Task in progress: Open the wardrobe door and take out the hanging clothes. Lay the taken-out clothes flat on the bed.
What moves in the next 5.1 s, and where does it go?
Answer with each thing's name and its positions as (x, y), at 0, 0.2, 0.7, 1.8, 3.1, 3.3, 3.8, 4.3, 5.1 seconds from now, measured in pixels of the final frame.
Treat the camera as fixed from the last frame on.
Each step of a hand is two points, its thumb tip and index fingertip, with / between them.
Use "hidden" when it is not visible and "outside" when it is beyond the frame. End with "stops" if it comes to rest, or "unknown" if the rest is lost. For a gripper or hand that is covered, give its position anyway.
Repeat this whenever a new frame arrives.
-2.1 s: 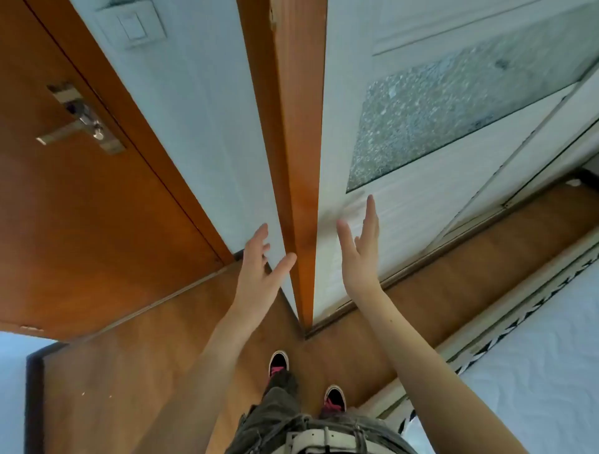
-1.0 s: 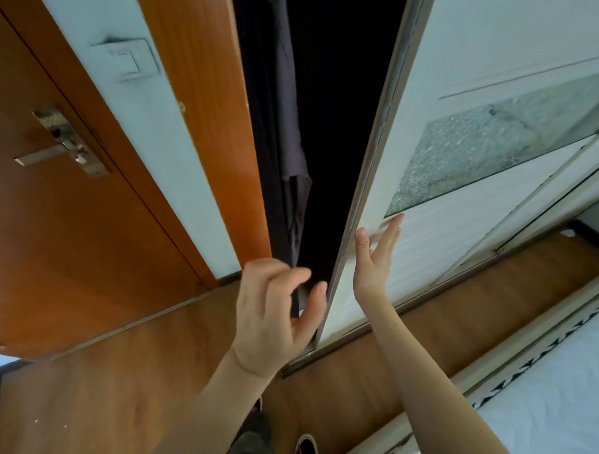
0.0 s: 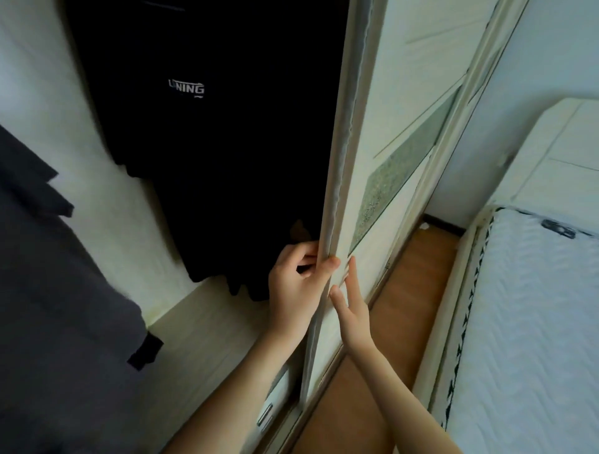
white sliding wardrobe door: (398, 178) (418, 156) (451, 136) hidden hidden hidden hidden hidden hidden
black trousers on purple hanger: (143, 351) (143, 351) (143, 351) (143, 351) outside outside (44, 453) outside outside
mauve T-shirt on blue hanger: (56, 309) (56, 309) (56, 309) (56, 309) (57, 211) (103, 206) (216, 294) (250, 417) outside
left hand: (332, 261)/(326, 249) (352, 233)/(346, 227) (380, 197)/(376, 198) (100, 301)/(102, 265) unknown
right hand: (331, 283)/(352, 255) (349, 257)/(365, 236) (373, 229)/(388, 211) (160, 260)/(137, 259) unknown

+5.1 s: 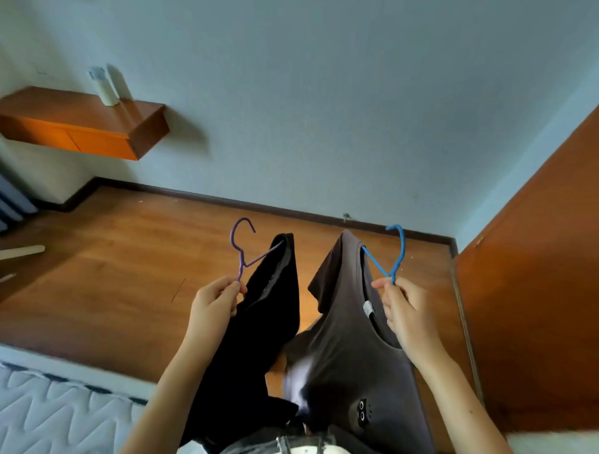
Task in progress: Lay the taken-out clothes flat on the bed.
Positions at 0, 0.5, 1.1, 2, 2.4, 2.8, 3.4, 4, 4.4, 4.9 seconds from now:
black trousers on purple hanger: (248, 356) (245, 273) (211, 235) (75, 191) (1, 210) outside outside outside outside outside
mauve T-shirt on blue hanger: (360, 360) (330, 216) (252, 160) (88, 125) (8, 134) outside outside outside outside outside
left hand: (234, 284)/(247, 295) (221, 208)/(232, 209) (183, 207)/(194, 203) (35, 170)/(41, 165) outside outside outside outside outside outside
right hand: (388, 283)/(373, 286) (324, 171)/(319, 180) (233, 135)/(234, 141) (59, 100)/(64, 110) outside outside outside outside outside outside

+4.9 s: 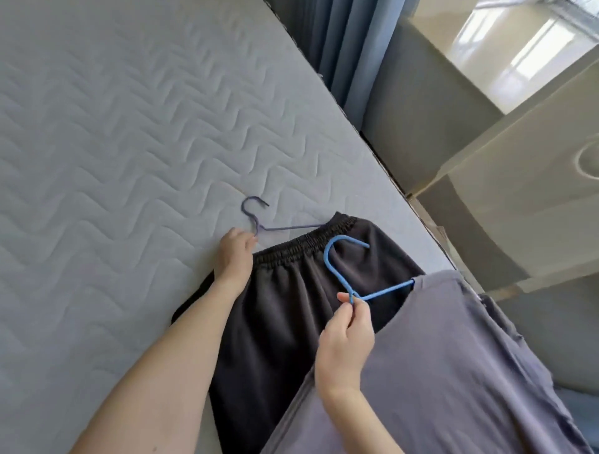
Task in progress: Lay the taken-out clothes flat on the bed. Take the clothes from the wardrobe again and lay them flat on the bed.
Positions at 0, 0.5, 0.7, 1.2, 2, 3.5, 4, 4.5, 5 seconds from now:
black trousers on purple hanger: (285, 323) (306, 326) (341, 345) (368, 382) stops
mauve T-shirt on blue hanger: (449, 379) (477, 383) (529, 391) hidden hidden outside outside outside outside
left hand: (248, 237)/(252, 244) (252, 240)/(253, 247) (257, 251)/(260, 243) unknown
right hand: (349, 303)/(334, 293) (385, 335)/(370, 324) (588, 453)/(562, 437) unknown

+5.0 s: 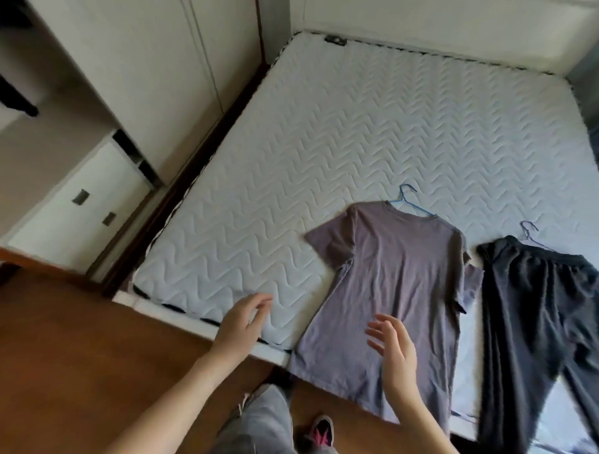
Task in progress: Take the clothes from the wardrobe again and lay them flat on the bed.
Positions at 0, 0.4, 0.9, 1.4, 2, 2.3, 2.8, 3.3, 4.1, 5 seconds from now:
black Li-Ning T-shirt on blue hanger: (14, 94) (14, 94) (14, 94) (14, 94) (14, 94) (14, 94) (14, 94) (14, 94) outside outside
left hand: (270, 306)/(277, 300) outside outside outside outside outside outside outside outside outside
right hand: (385, 325)/(372, 320) (265, 441)/(256, 448) outside (18, 327)/(15, 338) outside outside (80, 135)/(72, 138) outside outside outside

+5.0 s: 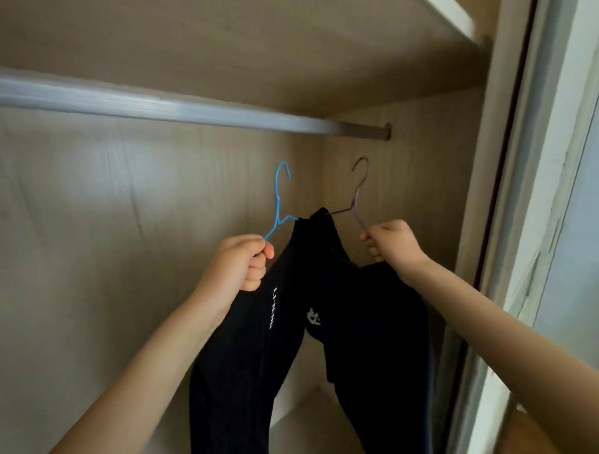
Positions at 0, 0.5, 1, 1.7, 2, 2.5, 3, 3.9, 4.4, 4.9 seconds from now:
black Li-Ning T-shirt on blue hanger: (243, 346) outside outside hidden hidden hidden hidden hidden hidden hidden
navy shorts on purple hanger: (374, 346) outside hidden hidden hidden hidden hidden hidden hidden hidden
left hand: (257, 246)/(265, 254) outside outside unknown
right hand: (371, 231)/(361, 241) outside unknown

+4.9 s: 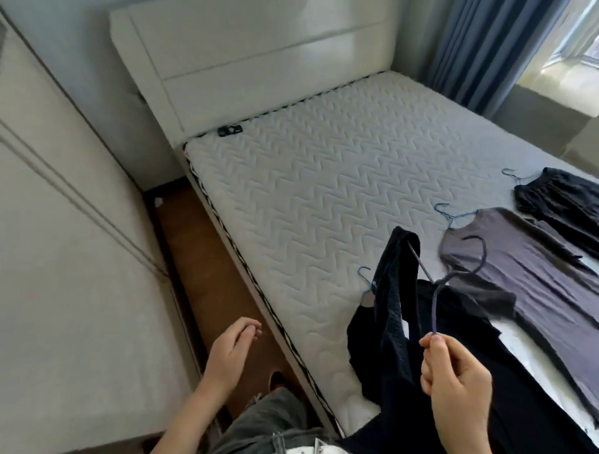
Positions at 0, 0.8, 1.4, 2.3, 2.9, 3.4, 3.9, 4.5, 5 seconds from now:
navy shorts on purple hanger: (398, 360) (254, 201) (264, 156) (246, 164) (201, 193) (287, 226) (307, 229) (328, 227) (323, 208)
left hand: (251, 328)/(264, 331) (159, 203)/(170, 205) (176, 150)/(184, 151) (254, 104)/(255, 113) (263, 144)/(266, 151) (303, 180)/(310, 182) (304, 187)/(313, 186) stops
right hand: (435, 339)/(416, 350) (294, 192)/(285, 200) (283, 152)/(274, 151) (232, 135)/(227, 133) (193, 134)/(194, 127) (303, 195)/(301, 193) (332, 199)/(331, 198) (350, 191)/(349, 196) (345, 179)/(342, 180)

